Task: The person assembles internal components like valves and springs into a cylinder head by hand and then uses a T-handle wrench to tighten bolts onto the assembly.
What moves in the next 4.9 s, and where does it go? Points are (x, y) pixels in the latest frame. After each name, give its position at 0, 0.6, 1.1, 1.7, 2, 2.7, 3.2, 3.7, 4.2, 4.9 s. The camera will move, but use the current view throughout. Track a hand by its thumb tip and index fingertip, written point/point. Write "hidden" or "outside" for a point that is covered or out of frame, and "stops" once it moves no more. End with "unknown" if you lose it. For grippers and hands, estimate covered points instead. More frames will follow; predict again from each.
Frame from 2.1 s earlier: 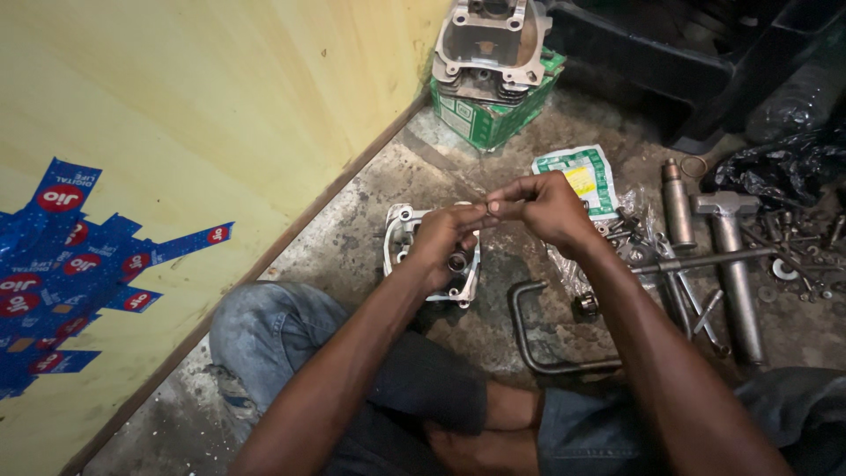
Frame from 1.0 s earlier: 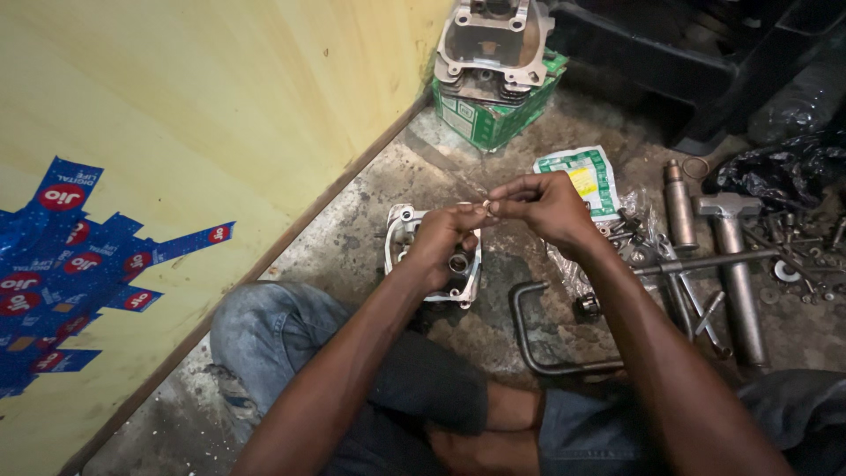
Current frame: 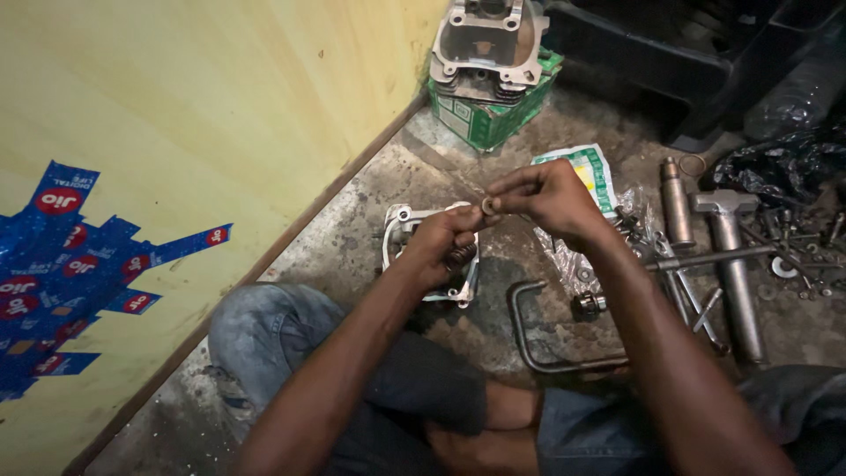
small round metal spring retainer: (489, 206) (505, 198) (496, 203) (488, 209) stops
right hand: (498, 208)/(493, 192) (516, 196)/(505, 187) (506, 201)/(497, 188) (498, 215)/(495, 207) (500, 210)/(496, 205) (497, 216)/(494, 208) (494, 218)/(493, 211) (500, 214)/(498, 206) stops

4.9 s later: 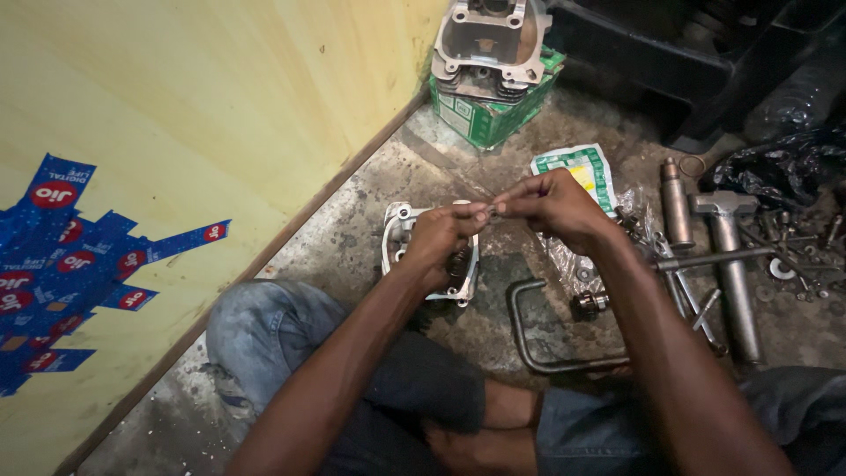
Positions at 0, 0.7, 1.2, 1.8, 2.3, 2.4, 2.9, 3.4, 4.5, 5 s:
dark coiled valve spring: (457, 262) (458, 264) (457, 260) (457, 262) (462, 252) (462, 250) hidden hidden (471, 217) (481, 199)
small green screwdriver: hidden hidden hidden hidden hidden hidden (503, 262) (528, 257) (534, 254) (534, 242)
left hand: (482, 220)/(488, 208) (484, 223)/(489, 215) (480, 214)/(486, 209) (476, 212)/(484, 208) (478, 209)/(480, 198) (476, 204)/(478, 193) (478, 199)/(481, 194) (482, 212)/(485, 205) (472, 212)/(480, 180) (470, 212)/(471, 181)
right hand: (503, 208)/(498, 207) (502, 216)/(493, 203) (500, 211)/(493, 201) (492, 221)/(488, 217) (489, 199)/(484, 196) (491, 203)/(486, 199) (486, 204)/(478, 213) (501, 215)/(488, 217) (519, 208)/(509, 207) (520, 200)/(518, 202)

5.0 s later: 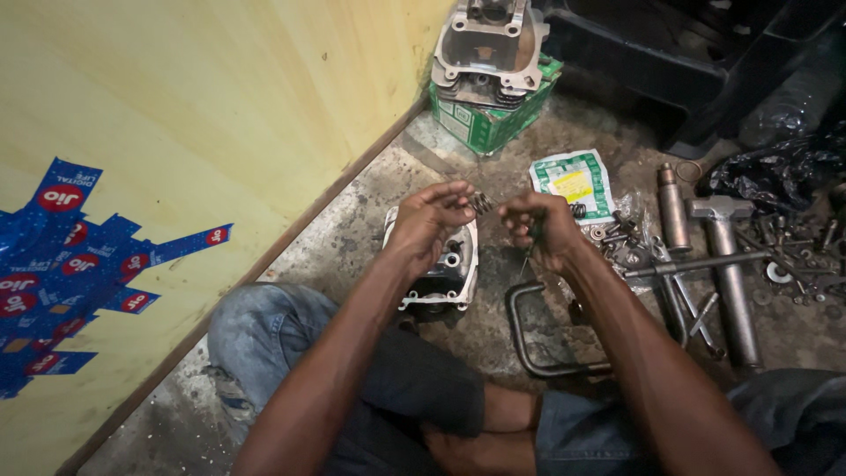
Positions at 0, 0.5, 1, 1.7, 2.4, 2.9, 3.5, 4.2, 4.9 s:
silver aluminium cylinder head: (431, 259) (431, 259) (431, 259) (431, 259) (431, 259) (431, 259) (431, 259) (435, 260) (457, 236)
dark coiled valve spring: (477, 204) (484, 212) (471, 239) hidden hidden hidden (467, 239) (467, 245) (460, 206)
small round metal spring retainer: hidden hidden hidden hidden hidden hidden hidden (471, 241) (462, 198)
small green screwdriver: (530, 246) hidden hidden (523, 253) (512, 283) (504, 305) stops
left hand: (467, 216)/(468, 186) (463, 221)/(472, 196) (446, 196)/(444, 189) (469, 244)/(470, 216) (496, 242)/(496, 227) (478, 213)/(480, 213) (455, 224)/(469, 210) (452, 245)/(450, 227) (448, 204)/(437, 199)
right hand: (516, 204)/(514, 206) (495, 208)/(500, 224) (467, 239)/(471, 245) (507, 214)/(496, 209) (515, 216)/(483, 213) (495, 203)/(486, 213) (473, 240)/(474, 238) (492, 248)/(493, 256) (496, 221)/(521, 232)

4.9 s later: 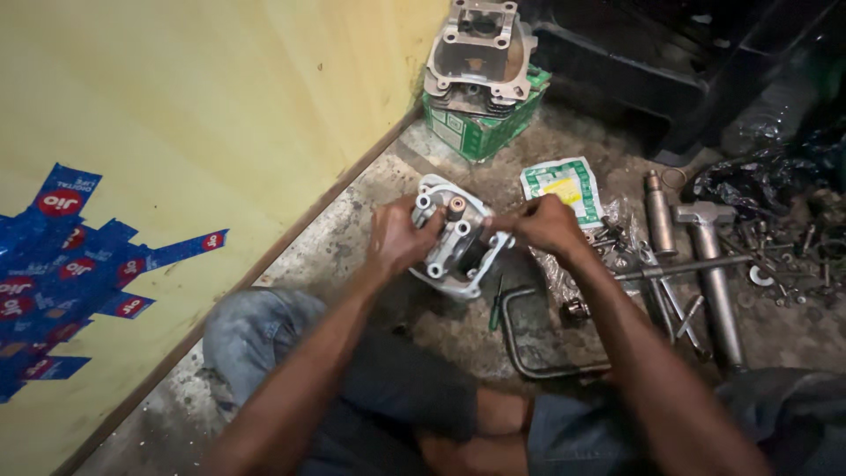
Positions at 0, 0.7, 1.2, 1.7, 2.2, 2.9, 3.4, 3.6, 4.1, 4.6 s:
silver aluminium cylinder head: (452, 241) (452, 258) (463, 245) (461, 248) (481, 246) (473, 252) stops
dark coiled valve spring: (455, 212) (444, 224) (457, 214) (455, 215) (475, 226) hidden hidden hidden hidden hidden
small round metal spring retainer: (457, 204) (444, 217) (457, 208) (455, 209) (475, 219) (467, 228) stops
C-shaped valve spring compressor with T-handle: (652, 272) (652, 272) (652, 272) (652, 272) (652, 272) (652, 272) (652, 272) (668, 275) stops
left hand: (443, 209)/(433, 204) (435, 228)/(414, 238) (447, 219)/(431, 222) (447, 223)/(426, 226) (474, 240)/(447, 246) (461, 230)/(456, 201) stops
right hand: (490, 226)/(515, 237) (547, 211)/(526, 217) (561, 254)/(566, 246) (515, 227)/(522, 218) (513, 226)/(514, 195) (504, 234)/(491, 195) (625, 252)/(665, 236) (625, 267)/(692, 243) (562, 254)/(567, 220) (609, 211)/(609, 213)

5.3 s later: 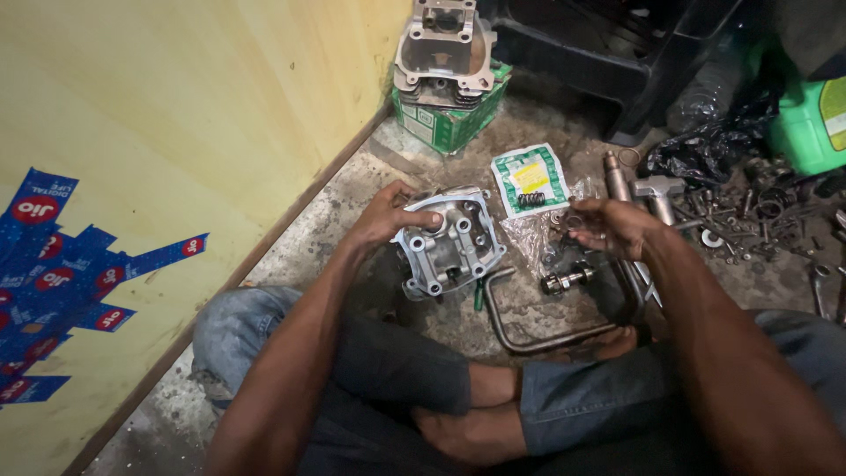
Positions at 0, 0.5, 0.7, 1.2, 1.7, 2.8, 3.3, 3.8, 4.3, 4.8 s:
C-shaped valve spring compressor with T-handle: (621, 249) (621, 249) (621, 249) (621, 249) (625, 242) (591, 157) (487, 97) (458, 140) (456, 157) (455, 158)
left hand: (435, 219)/(419, 199) (434, 219)/(417, 202) (434, 219)/(417, 202) (434, 218)/(417, 201) (432, 218)/(414, 200) (432, 223)/(418, 200) (433, 232)/(424, 198) (436, 227)/(425, 195) (434, 233)/(435, 196) (438, 227)/(446, 207)
right hand: (579, 204)/(566, 209) (567, 238)/(563, 248) (569, 243)/(570, 254) (574, 243)/(581, 248) (576, 245)/(646, 211) (560, 191)/(581, 152) (481, 138)/(493, 111) (458, 183)/(442, 168) (459, 196)/(450, 186) (459, 207)/(445, 184)

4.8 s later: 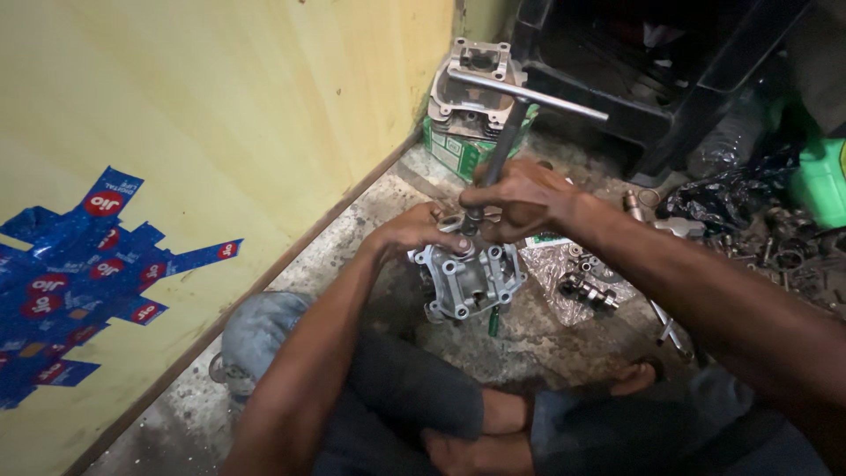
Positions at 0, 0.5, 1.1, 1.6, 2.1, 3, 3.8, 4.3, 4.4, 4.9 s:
silver aluminium cylinder head: (472, 271) (472, 274) (468, 276) (481, 300) stops
C-shaped valve spring compressor with T-handle: (488, 185) (494, 187) (495, 202) (485, 229) (497, 242) (493, 237) (491, 237) (491, 241) (489, 234) (487, 232)
left hand: (463, 250)/(470, 232) (471, 248)/(478, 226) (457, 257)/(452, 217) (463, 276)/(476, 254) (463, 279)/(475, 234) (468, 275)/(475, 240) (467, 260)/(473, 248) stops
right hand: (486, 232)/(475, 210) (492, 228)/(481, 208) (481, 236)/(475, 227) (479, 264)/(468, 254) (499, 256)/(448, 276) (487, 257)/(489, 266) (500, 240)/(489, 226) (494, 248)/(480, 233) (492, 244)/(485, 221) (489, 236)/(484, 217)

